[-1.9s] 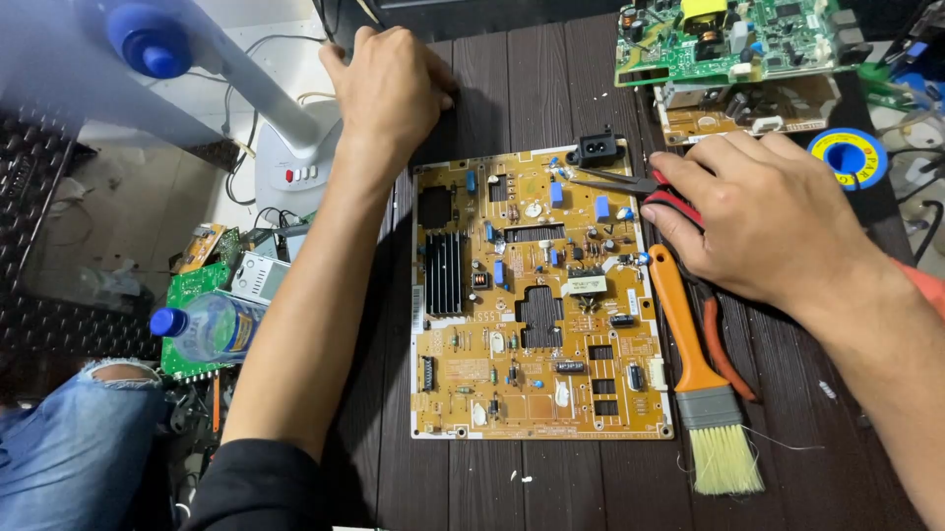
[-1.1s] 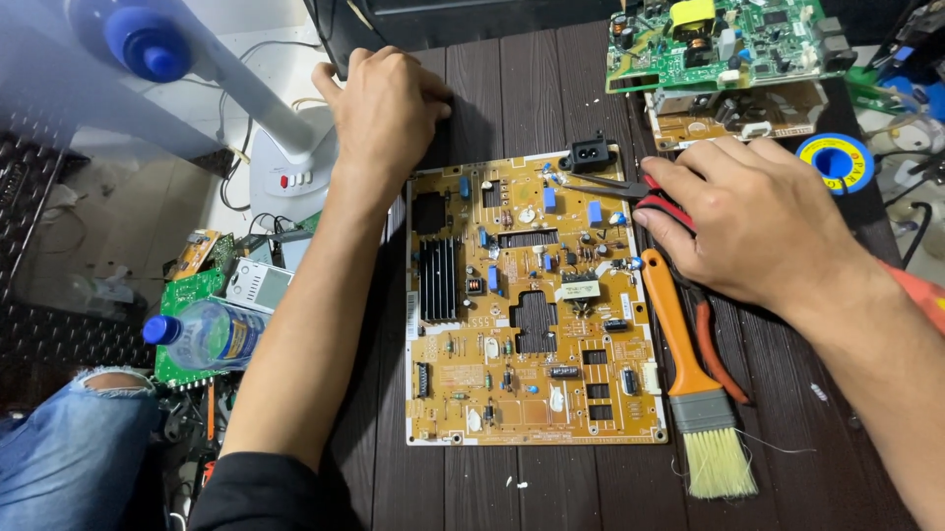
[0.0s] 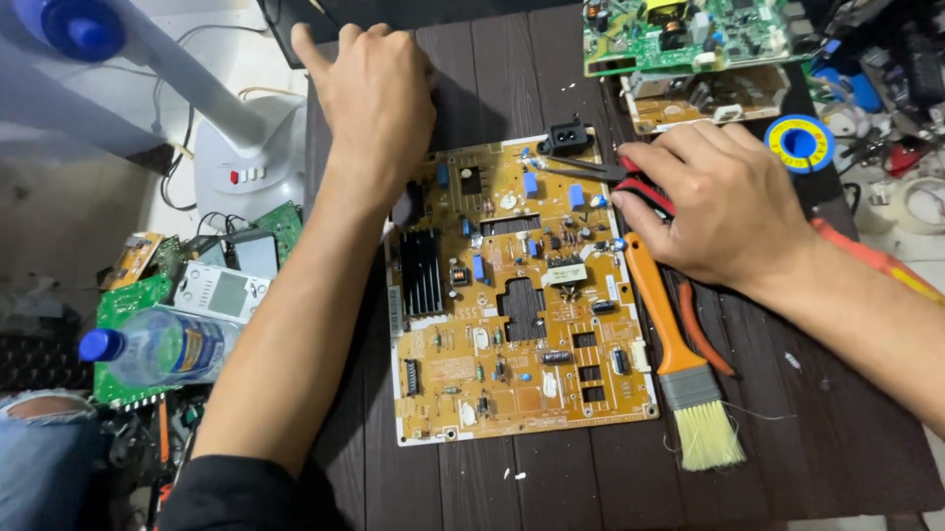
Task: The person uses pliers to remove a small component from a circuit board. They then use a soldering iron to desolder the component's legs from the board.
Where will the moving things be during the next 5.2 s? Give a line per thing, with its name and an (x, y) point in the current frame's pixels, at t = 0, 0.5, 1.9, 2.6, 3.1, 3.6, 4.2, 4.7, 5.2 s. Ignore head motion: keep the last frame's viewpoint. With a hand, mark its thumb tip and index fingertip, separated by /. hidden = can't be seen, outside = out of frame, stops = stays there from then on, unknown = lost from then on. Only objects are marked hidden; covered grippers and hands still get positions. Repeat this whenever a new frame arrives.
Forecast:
red-handled needle-nose pliers: (617, 174) (634, 194) (694, 214) (686, 224) (695, 217) (707, 202) (718, 187) (710, 168) (696, 156)
left hand: (391, 84)/(410, 90) (535, 142)/(541, 132) (572, 212)/(606, 170) (565, 215)/(596, 190) (566, 212)/(602, 200) (571, 216)/(593, 207) (568, 217)/(592, 217) (593, 201)/(598, 190) (592, 185)/(590, 199)
right hand: (619, 194)/(626, 151) (647, 222)/(657, 180) (693, 247)/(702, 203) (683, 244)/(698, 207) (685, 247)/(706, 210) (692, 239)/(707, 204) (712, 222)/(726, 184) (688, 217)/(704, 170) (687, 281)/(693, 258)

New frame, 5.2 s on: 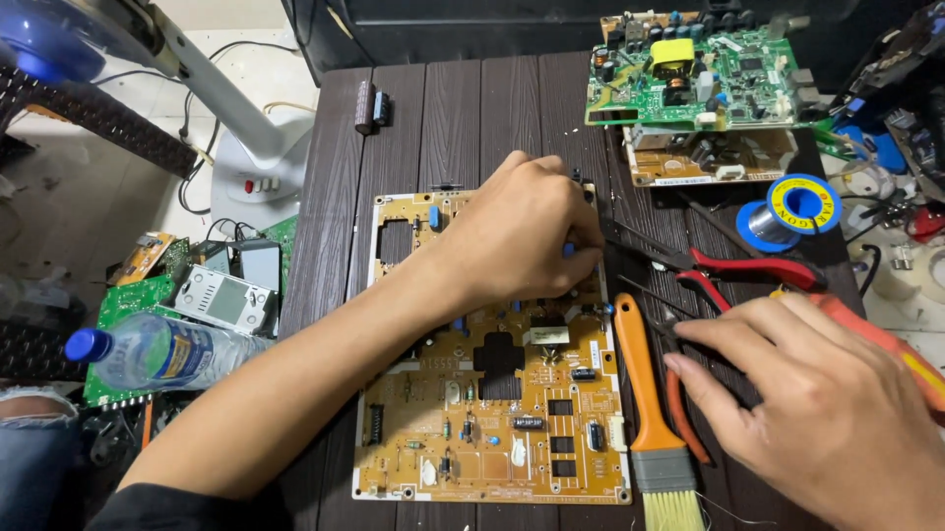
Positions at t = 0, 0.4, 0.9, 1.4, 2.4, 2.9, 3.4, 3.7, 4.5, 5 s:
orange-handled side cutters: (676, 357) (676, 357) (676, 357) (700, 358) (642, 279) (637, 277) (636, 274) (635, 277) (638, 273) (648, 274)
left hand: (587, 246)/(585, 260) (579, 238)/(575, 260) (636, 213)/(611, 212) (592, 236)/(601, 192) (587, 219)/(595, 196) (593, 219)/(597, 198) (593, 219)/(597, 198) (593, 218)/(596, 198) (568, 210)/(589, 195) (574, 216)/(594, 196)
right hand: (678, 358)/(686, 334) (665, 411)/(724, 352) (676, 421)/(724, 333) (728, 420)/(744, 348) (643, 282)/(682, 264) (640, 279)/(701, 292) (637, 280)/(694, 278) (621, 278)/(691, 281) (635, 273)/(685, 276) (634, 291)/(701, 262)

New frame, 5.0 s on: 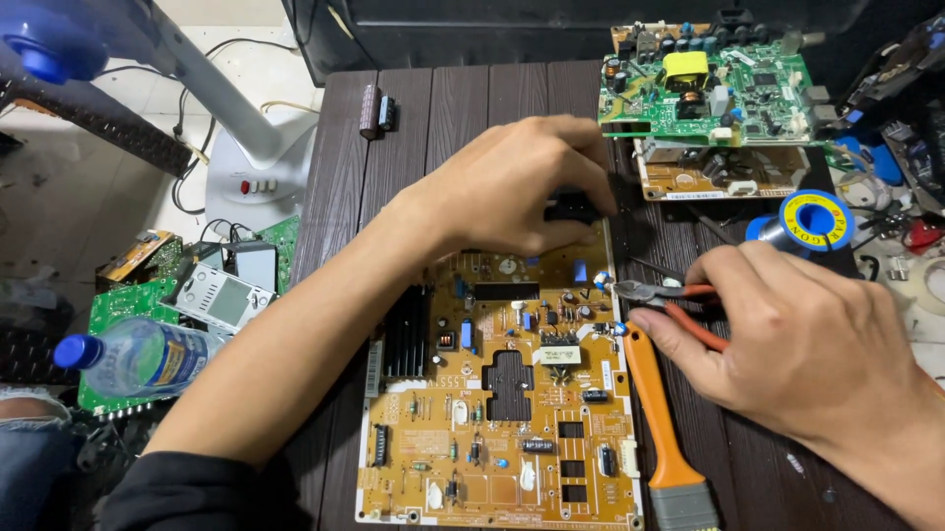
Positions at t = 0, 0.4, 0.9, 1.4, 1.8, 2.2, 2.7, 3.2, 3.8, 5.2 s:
orange-handled side cutters: (661, 296) (656, 297) (647, 297) (644, 294) (640, 291) (639, 291) (665, 295) (680, 359) (646, 390) (513, 426)
left hand: (584, 233)/(605, 214) (590, 289)/(601, 278) (586, 287)/(594, 274) (589, 291)/(595, 276) (588, 289)/(597, 279) (589, 292)/(592, 280) (592, 293)/(600, 279) (609, 310)/(616, 289) (635, 228)/(604, 214) (600, 237)/(610, 194)
right hand: (644, 310)/(713, 282) (643, 293)/(689, 285) (639, 291)/(692, 299) (637, 292)/(696, 305) (637, 290)/(687, 290) (632, 290)/(673, 273) (658, 304)/(708, 288) (673, 359)/(709, 341) (644, 390)/(670, 360) (502, 443)/(512, 391)

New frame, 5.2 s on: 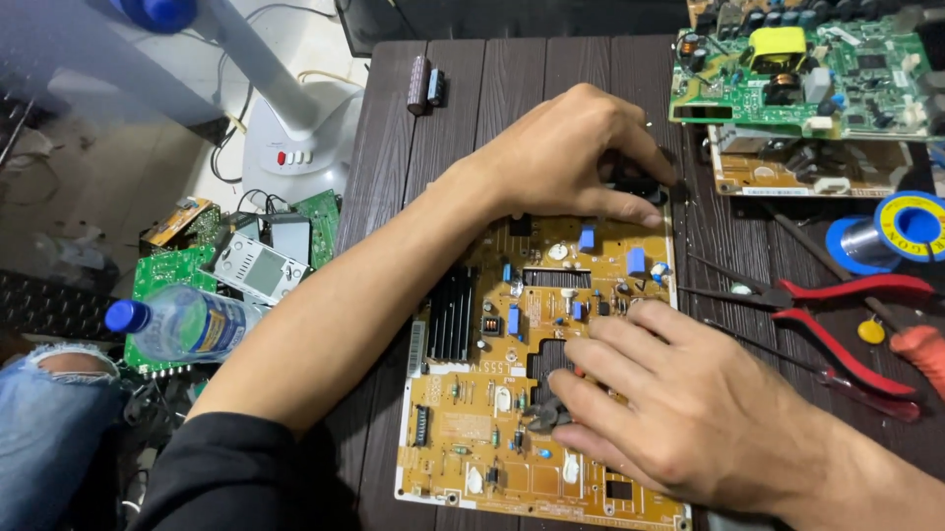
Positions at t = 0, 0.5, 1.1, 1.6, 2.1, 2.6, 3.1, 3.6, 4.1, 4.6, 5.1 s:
orange-handled side cutters: (558, 416) (690, 418) (720, 414) (717, 415) (716, 413) (713, 408) (710, 288) (721, 281) (737, 291) stops
left hand: (661, 226)/(675, 181) (652, 211)/(671, 171) (638, 230)/(671, 164) (638, 236)/(664, 167) (630, 218)/(668, 172) (635, 238)/(672, 167) (652, 233)/(674, 173) (642, 264)/(681, 190) (661, 300)/(664, 281) (651, 266)/(656, 273) (648, 263)/(658, 268)
right hand: (546, 432)/(560, 380) (658, 438)/(696, 386) (710, 431)/(736, 389) (713, 431)/(727, 391) (705, 429)/(724, 386) (686, 437)/(727, 382) (698, 298)/(725, 267) (704, 290)/(743, 261) (724, 296)/(757, 269) (719, 301)/(751, 271) (718, 297)/(745, 272)

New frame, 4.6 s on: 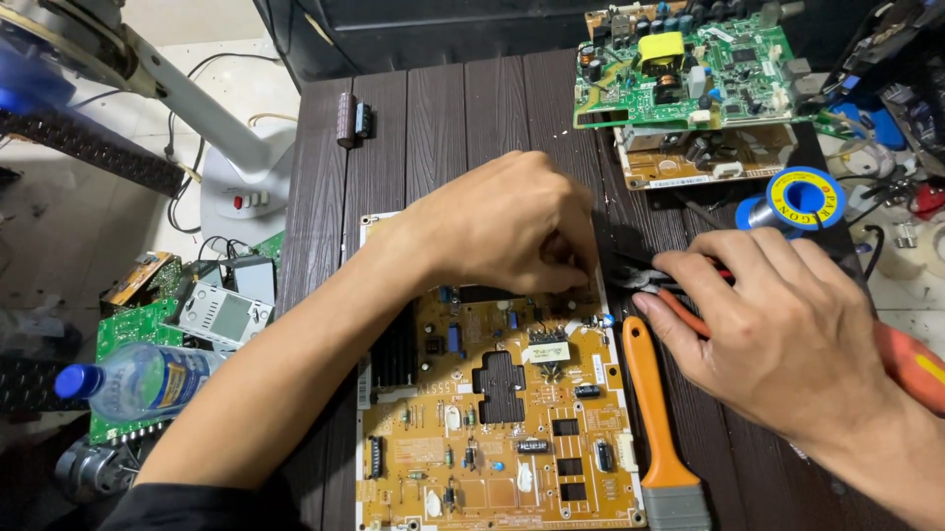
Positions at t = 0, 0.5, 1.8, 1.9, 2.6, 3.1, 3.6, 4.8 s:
orange-handled side cutters: (657, 283) (652, 284) (615, 286) (617, 285) (629, 286) (632, 284) (657, 358) (641, 361)
left hand: (576, 269)/(581, 274) (573, 266)/(583, 269) (566, 275)/(572, 276) (566, 275)/(573, 279) (568, 278)/(569, 275) (570, 284)/(565, 266) (567, 249)/(582, 246) unknown
right hand: (645, 292)/(668, 260) (642, 289)/(661, 262) (610, 290)/(657, 296) (614, 291)/(665, 300) (616, 291)/(658, 289) (624, 296)/(651, 276) (652, 365)/(662, 333) (634, 380)/(645, 341)

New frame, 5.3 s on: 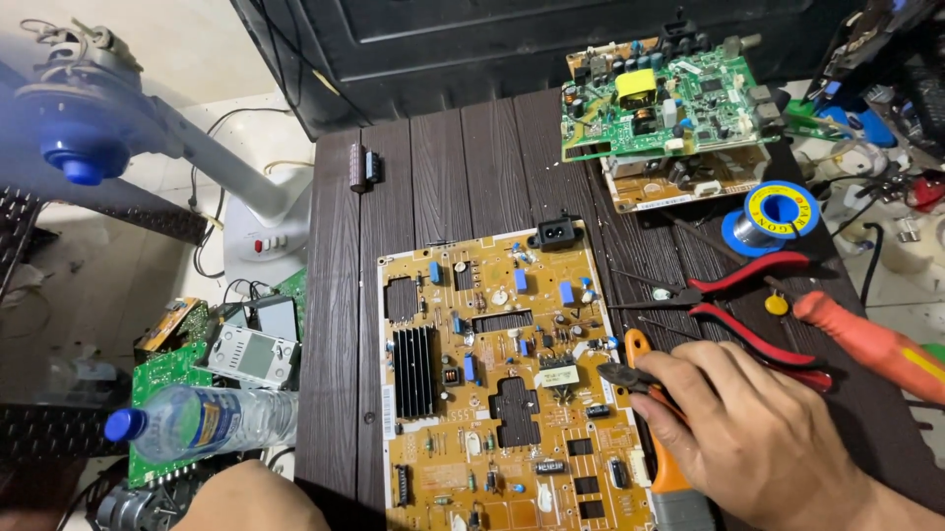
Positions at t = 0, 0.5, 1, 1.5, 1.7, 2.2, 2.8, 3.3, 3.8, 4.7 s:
orange-handled side cutters: (642, 382) (637, 391) (641, 386) (647, 380) (644, 376) (608, 268) (554, 273) (552, 269) (541, 268) (586, 258)
right hand: (637, 398)/(643, 362) (633, 407)/(642, 370) (634, 407)/(640, 366) (630, 412)/(658, 352) (636, 400)/(657, 352) (605, 296)/(616, 251) (553, 278)/(580, 264) (550, 271)/(585, 261) (545, 248)/(593, 266) (562, 259)/(613, 264)

